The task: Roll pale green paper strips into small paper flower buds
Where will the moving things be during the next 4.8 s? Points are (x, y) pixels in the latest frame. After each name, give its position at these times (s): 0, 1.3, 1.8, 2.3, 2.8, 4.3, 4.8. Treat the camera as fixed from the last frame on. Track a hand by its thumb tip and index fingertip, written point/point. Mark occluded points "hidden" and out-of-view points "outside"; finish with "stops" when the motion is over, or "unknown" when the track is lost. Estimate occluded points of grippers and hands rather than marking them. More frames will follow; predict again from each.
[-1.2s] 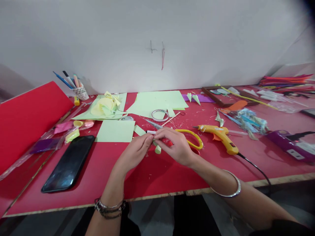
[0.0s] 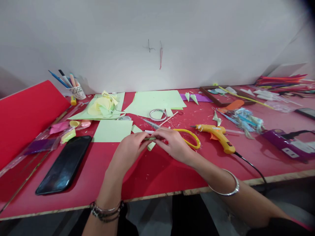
pale green rolled paper bud: (152, 139) (153, 148) (153, 138) hidden hidden (149, 132) (154, 133)
pale green paper cone: (151, 146) (156, 167) (155, 151) (153, 158) (169, 153) (166, 147) (161, 144)
left hand: (151, 141)/(150, 141) (152, 145)/(153, 148) (153, 135)/(148, 146) (153, 139)/(147, 149) (155, 137)/(152, 147) (152, 134)/(153, 128) (154, 136)/(154, 129)
right hand: (155, 140)/(149, 139) (152, 152)/(152, 157) (154, 140)/(151, 139) (153, 143)/(156, 151) (157, 139)/(164, 148) (156, 134)/(153, 122) (156, 133)/(153, 130)

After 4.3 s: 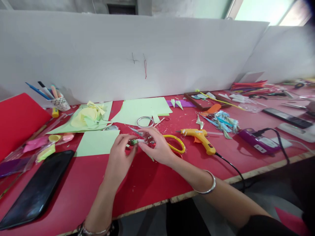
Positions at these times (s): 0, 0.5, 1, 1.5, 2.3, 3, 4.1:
pale green rolled paper bud: (133, 142) (139, 142) (142, 137) (144, 134) (142, 133) (140, 142) (138, 146)
pale green paper cone: (150, 156) (146, 153) (146, 155) (143, 152) (137, 147) (137, 144) (137, 148)
left hand: (136, 144)/(138, 138) (139, 145)/(139, 138) (145, 148)/(138, 143) (144, 155)/(144, 152) (135, 152)/(136, 148) (134, 151)/(136, 146) (136, 152)/(140, 148)
right hand: (140, 144)/(137, 132) (141, 143)/(137, 140) (146, 133)/(145, 132) (149, 130)/(150, 131) (147, 132)/(145, 129) (141, 141)/(142, 138) (139, 144)/(139, 142)

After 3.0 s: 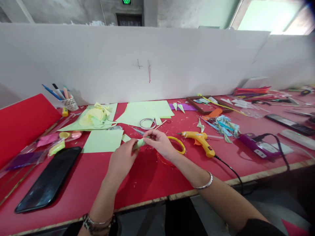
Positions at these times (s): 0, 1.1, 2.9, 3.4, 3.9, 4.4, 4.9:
right hand: (144, 140)/(144, 138) (141, 142)/(142, 141) (144, 141)/(139, 141) (146, 139)/(147, 136) (143, 144)/(141, 143) (142, 144)/(141, 145) (144, 145)/(143, 147)

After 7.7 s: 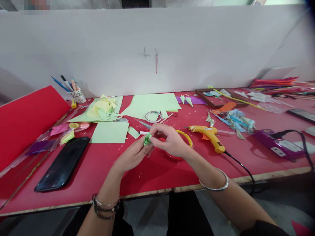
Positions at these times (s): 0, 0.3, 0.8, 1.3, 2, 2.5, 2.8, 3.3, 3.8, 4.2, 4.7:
left hand: (153, 143)/(151, 150) (152, 141)/(153, 144) (146, 139)/(146, 140) (146, 138)/(146, 139) (148, 141)/(151, 141) (145, 139)/(149, 138) (146, 139)/(149, 141) (147, 139)/(147, 144) (152, 144)/(154, 139) (150, 142)/(155, 136) (150, 142)/(155, 137)
right hand: (151, 139)/(153, 140) (152, 137)/(151, 136) (149, 138)/(145, 138) (149, 136)/(146, 139) (151, 138)/(152, 140) (150, 139)/(150, 141) (150, 140)/(152, 142) (150, 141)/(153, 142) (150, 136)/(149, 131) (146, 144)/(144, 136) (147, 142)/(143, 136)

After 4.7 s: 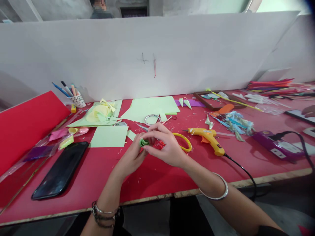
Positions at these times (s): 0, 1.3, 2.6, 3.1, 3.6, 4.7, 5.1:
pale green rolled paper bud: (144, 142) (149, 138) (148, 139) (148, 137) (145, 136) (144, 140) (144, 141)
pale green paper cone: (142, 144) (149, 142) (148, 142) (147, 140) (143, 138) (143, 141) (143, 142)
left hand: (149, 146)/(154, 141) (152, 147)/(151, 141) (151, 147)/(154, 140) (150, 143)/(151, 145) (146, 141)/(148, 140) (143, 143)/(146, 149) (143, 141)/(146, 149)
right hand: (146, 146)/(141, 140) (151, 136)/(144, 136) (149, 138)/(145, 137) (151, 136)/(147, 131) (149, 140)/(145, 139) (149, 142)/(148, 145) (149, 143)/(149, 146)

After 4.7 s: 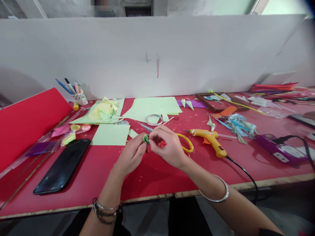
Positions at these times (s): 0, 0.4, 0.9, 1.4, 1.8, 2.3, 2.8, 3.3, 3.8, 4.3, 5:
pale green paper cone: (145, 140) (145, 141) (147, 141) (149, 141) (150, 142) (151, 143) (149, 142) (148, 144) hidden hidden (149, 140)
left hand: (146, 142)/(148, 147) (146, 140)/(148, 147) (147, 139)/(154, 141) (151, 145)/(156, 138) (153, 146)/(154, 143) (152, 147)/(153, 150) (155, 145)/(156, 141) (154, 146)/(154, 141) (153, 144)/(156, 139) stops
right hand: (151, 141)/(151, 144) (152, 142)/(151, 145) (153, 142)/(151, 138) (154, 137)/(147, 136) (155, 136)/(149, 135) (154, 136)/(148, 136) (151, 139)/(148, 137) (151, 142)/(148, 140) (150, 139)/(149, 140) (152, 138)/(149, 138) (152, 138)/(150, 134)

